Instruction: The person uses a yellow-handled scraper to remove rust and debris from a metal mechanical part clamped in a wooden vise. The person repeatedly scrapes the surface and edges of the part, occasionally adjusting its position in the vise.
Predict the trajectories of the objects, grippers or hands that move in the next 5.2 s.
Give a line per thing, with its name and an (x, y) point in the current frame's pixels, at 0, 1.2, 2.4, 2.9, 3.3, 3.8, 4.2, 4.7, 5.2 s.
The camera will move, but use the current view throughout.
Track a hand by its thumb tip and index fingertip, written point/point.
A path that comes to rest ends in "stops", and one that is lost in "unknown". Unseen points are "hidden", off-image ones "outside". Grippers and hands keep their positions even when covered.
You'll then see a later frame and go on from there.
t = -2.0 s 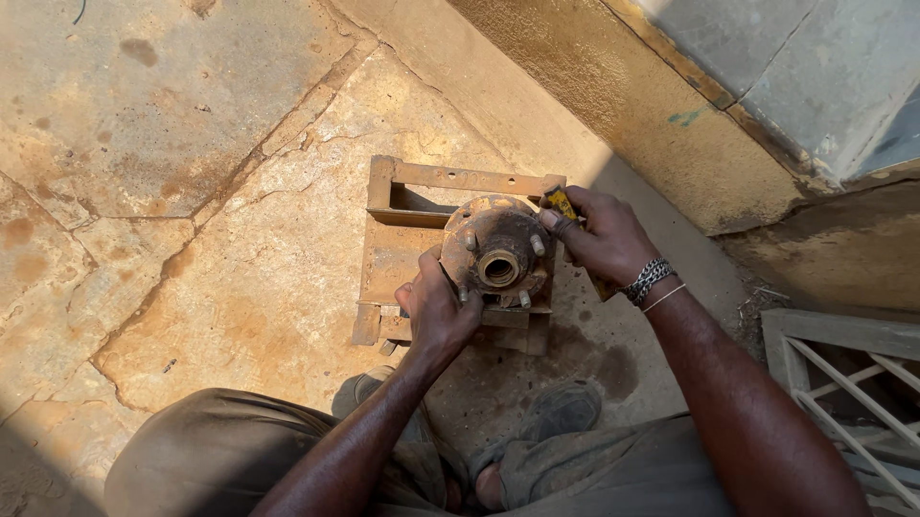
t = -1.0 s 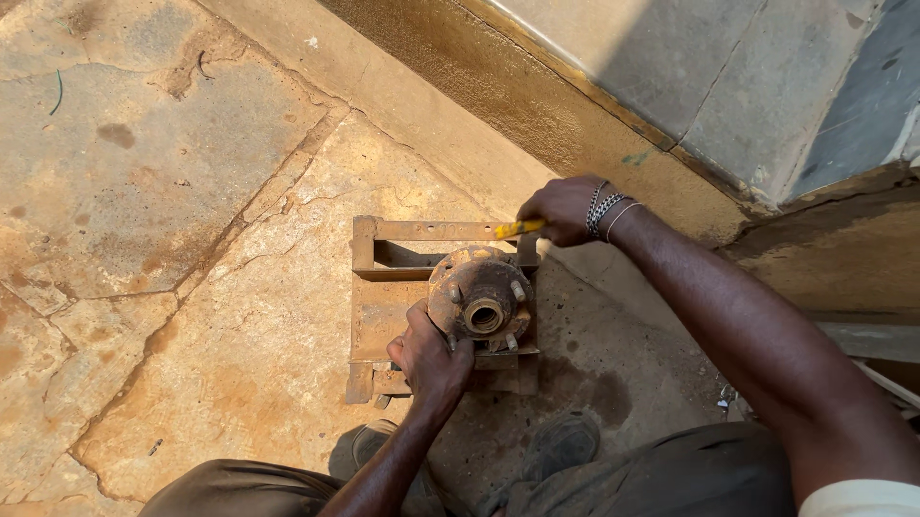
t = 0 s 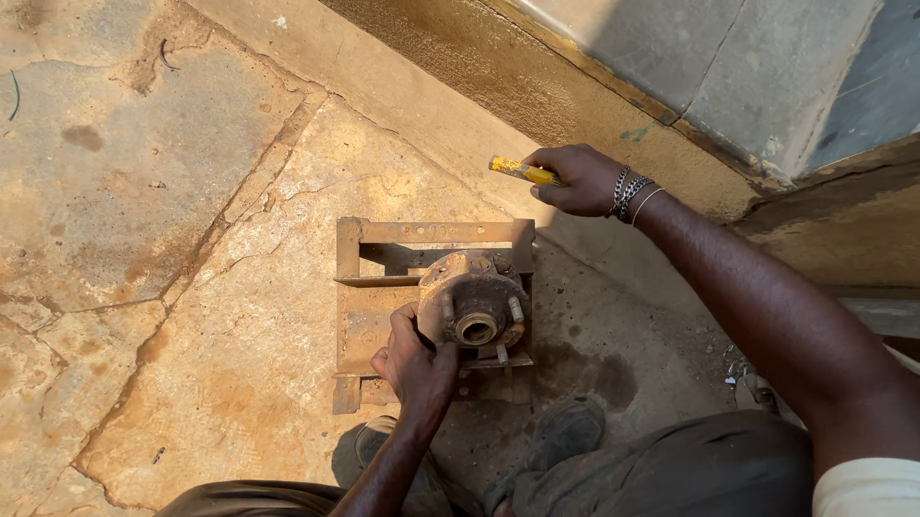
yellow chisel scraper: (538, 175) (542, 298) (473, 247) (498, 232) (476, 261) (511, 254) (488, 269) (508, 246) (515, 241)
rusty metal wheel hub with studs: (473, 307) (469, 329) (478, 321) (484, 322) (485, 329) (493, 327) stops
left hand: (449, 345)/(423, 310) (435, 317)/(430, 281) (484, 375)/(429, 295) (490, 379)/(442, 303) (491, 382)/(444, 307) (493, 376)/(442, 306) (498, 381)/(442, 311) (503, 379)/(440, 301) (501, 377)/(439, 294)
right hand: (536, 191)/(532, 168) (529, 312)/(524, 291) (461, 254)/(472, 234) (467, 248)/(477, 229) (464, 273)/(469, 255) (489, 262)/(513, 228) (486, 264)/(501, 240) (483, 257)/(493, 234) (491, 253)/(511, 226)

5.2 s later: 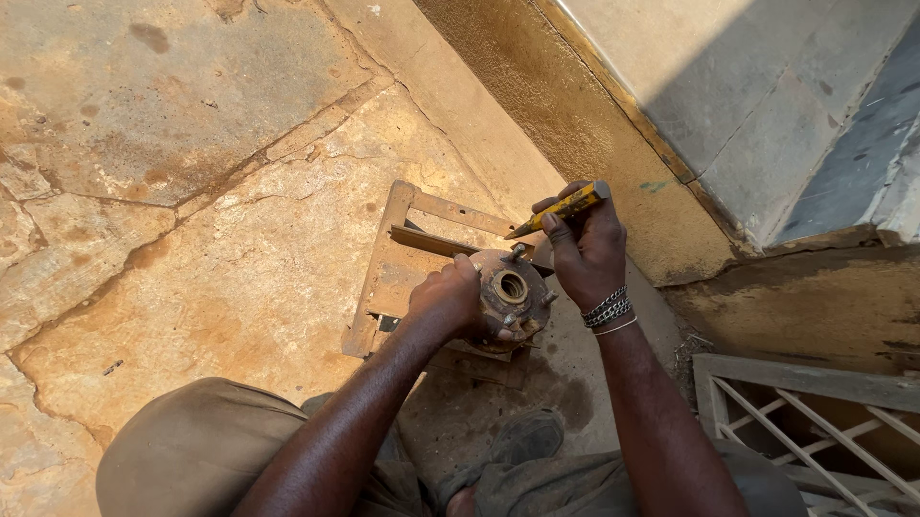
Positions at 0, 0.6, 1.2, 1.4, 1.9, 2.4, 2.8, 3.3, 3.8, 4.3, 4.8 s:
yellow chisel scraper: (559, 210) (571, 208) (537, 227) (554, 207) (530, 221) (561, 210) (512, 223) (529, 209) (549, 209) (542, 224) (528, 242)
right hand: (539, 215)/(558, 199) (548, 212)/(559, 195) (519, 236)/(524, 214) (533, 223)/(539, 201) (523, 233)/(526, 212) (565, 198)/(576, 180) (499, 227)/(521, 220) (495, 223)/(517, 215) (521, 214)/(530, 207) (517, 233)/(528, 220) (516, 252)/(524, 236)

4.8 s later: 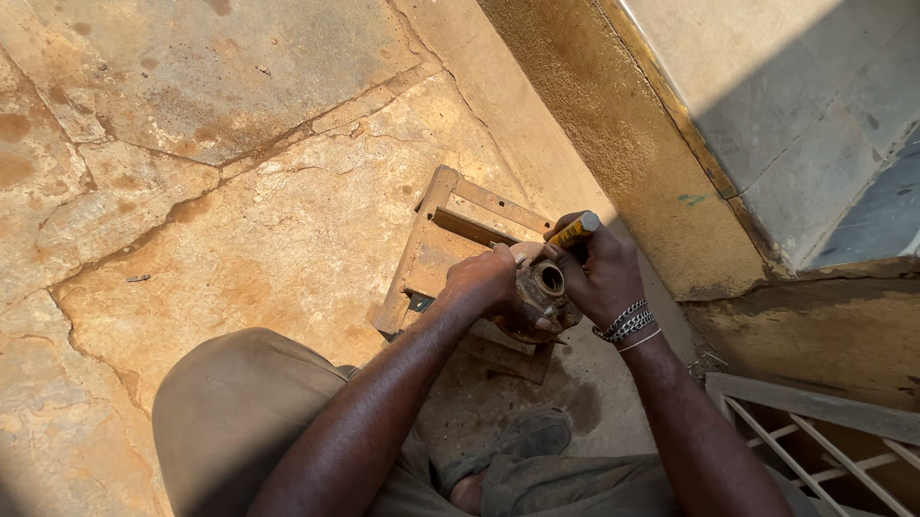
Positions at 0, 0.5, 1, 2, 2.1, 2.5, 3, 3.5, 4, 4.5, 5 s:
yellow chisel scraper: (566, 237) (556, 247) (562, 269) (604, 308) (601, 310) (648, 287) (627, 319) (599, 317) (651, 330) (666, 279) (648, 267)
left hand: (538, 330)/(495, 263) (541, 330)/(497, 268) (541, 328)/(497, 266) (536, 327)/(488, 261) (523, 328)/(484, 263) (529, 331)/(491, 248) (522, 326)/(498, 262) (515, 323)/(500, 267) (509, 323)/(495, 261) stops
right hand: (554, 246)/(563, 231) (555, 257)/(556, 238) (553, 275)/(557, 254) (578, 314)/(570, 299) (568, 315)/(557, 296) (622, 299)/(634, 274) (602, 310)/(619, 303) (599, 313)/(616, 309) (614, 317)/(637, 314) (674, 277)/(673, 267) (633, 263)/(638, 259)

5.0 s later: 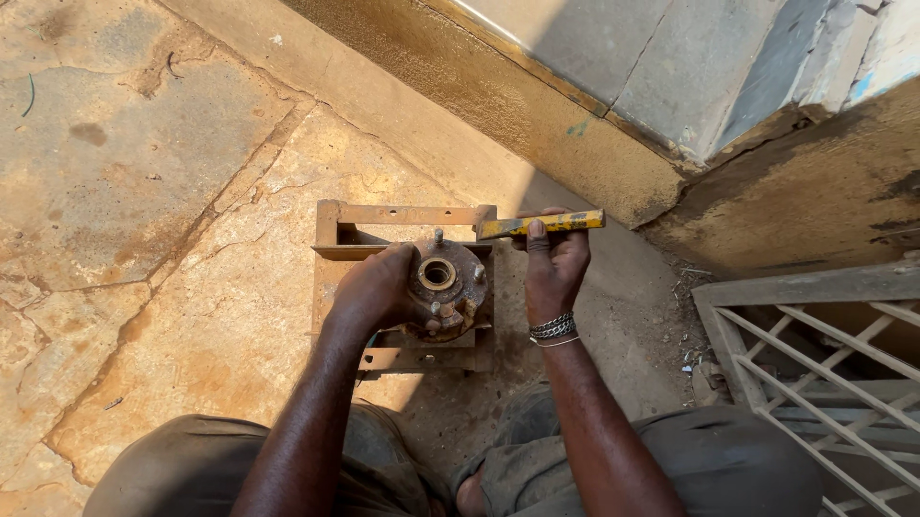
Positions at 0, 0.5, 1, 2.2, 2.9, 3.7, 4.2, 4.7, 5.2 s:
yellow chisel scraper: (540, 224) (518, 227) (491, 249) (476, 293) (453, 293) (454, 290) (450, 279) (433, 287) (442, 258)
rusty metal wheel hub with studs: (440, 289) (439, 290) (436, 292) (448, 285) (454, 281) (455, 282) (453, 282) (460, 274) (465, 274)
left hand: (430, 328)/(413, 272) (434, 327)/(410, 265) (431, 332)/(407, 268) (434, 320)/(414, 258) (433, 310)/(410, 232) (439, 313)/(408, 231) (448, 325)/(412, 229) (456, 319)/(420, 229) (453, 315)/(418, 226)
right hand: (524, 226)/(529, 220) (503, 228)/(508, 220) (489, 249)/(498, 236) (460, 298)/(467, 277) (444, 295)/(443, 275) (428, 302)/(428, 283) (436, 291)/(434, 271) (428, 292)/(426, 275) (409, 272)/(415, 256)

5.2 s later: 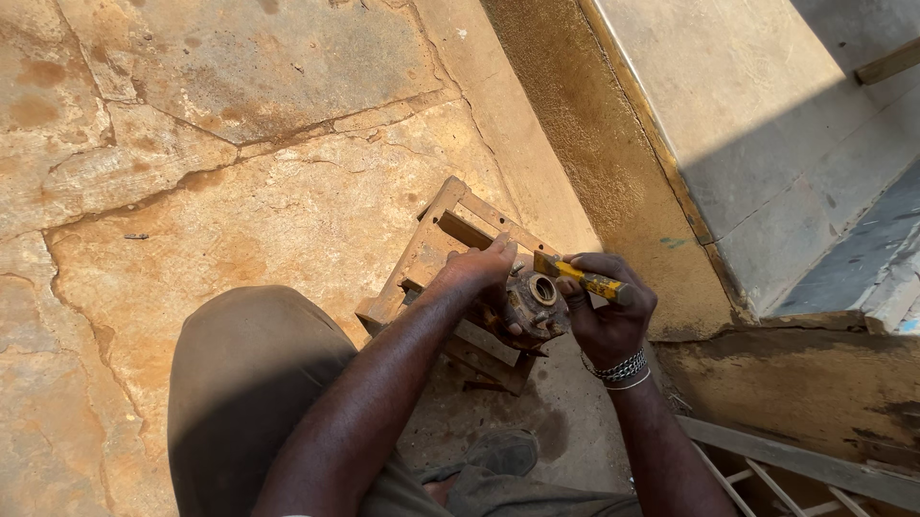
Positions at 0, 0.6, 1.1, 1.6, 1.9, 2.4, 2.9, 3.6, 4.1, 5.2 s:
yellow chisel scraper: (582, 279) (577, 280) (578, 247) (567, 249) (576, 255) (572, 272) (539, 282) (554, 288) (531, 288) (534, 263)
rusty metal wheel hub with studs: (532, 303) (529, 304) (532, 306) (532, 305) (529, 304) (530, 307) (514, 310) stops
left hand: (508, 331)/(508, 244) (514, 338)/(502, 245) (505, 324)/(502, 245) (502, 326)/(501, 246) (500, 327)/(499, 243) (506, 332)/(502, 246) (479, 256)/(476, 244) (501, 217)/(467, 226) (500, 217)/(469, 226) (493, 215)/(469, 233)
right hand: (548, 275)/(557, 266) (549, 270)/(559, 262) (556, 242)/(566, 238) (542, 248)/(555, 249) (553, 252)/(563, 249) (559, 266)/(567, 265) (528, 281)/(540, 269) (525, 283)/(540, 270) (517, 296)/(531, 275) (528, 264)/(540, 258)

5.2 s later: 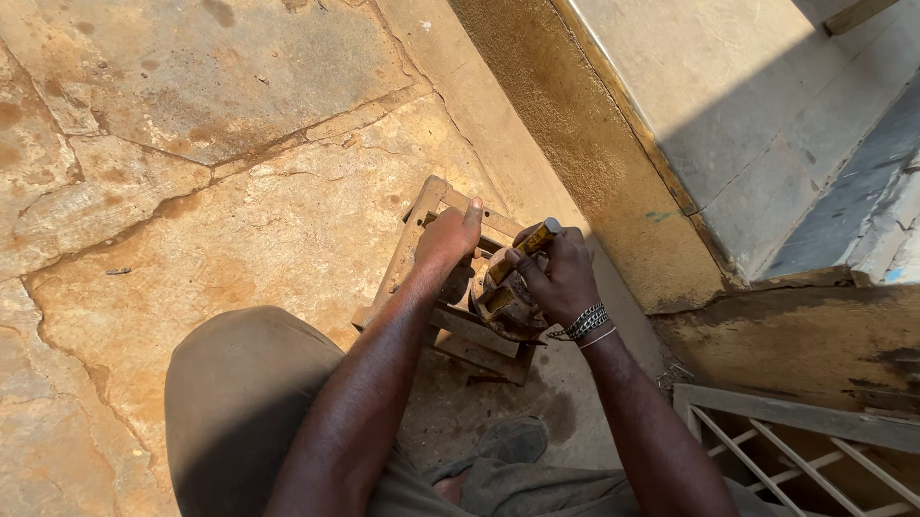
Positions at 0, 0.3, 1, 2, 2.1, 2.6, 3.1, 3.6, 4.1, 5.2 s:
yellow chisel scraper: (522, 251) (537, 254) (581, 242) (553, 253) (564, 255) (581, 264) (574, 275) (577, 273) (554, 270) (564, 276)
left hand: (476, 203)/(455, 223) (476, 206)/(459, 235) (502, 249)/(469, 260) (498, 255)/(472, 255) (497, 257)/(469, 256) (499, 254)/(469, 254) (502, 255)/(473, 256) (502, 254)/(473, 254) (497, 255)/(470, 252) (496, 251)/(469, 251)
right hand: (515, 253)/(527, 245) (530, 260)/(545, 252) (551, 237)/(559, 242) (530, 249)/(547, 250) (537, 248)/(551, 248) (546, 265)/(558, 251) (545, 277)/(554, 265) (547, 272)/(554, 258) (534, 281)/(542, 268) (549, 286)/(555, 271)

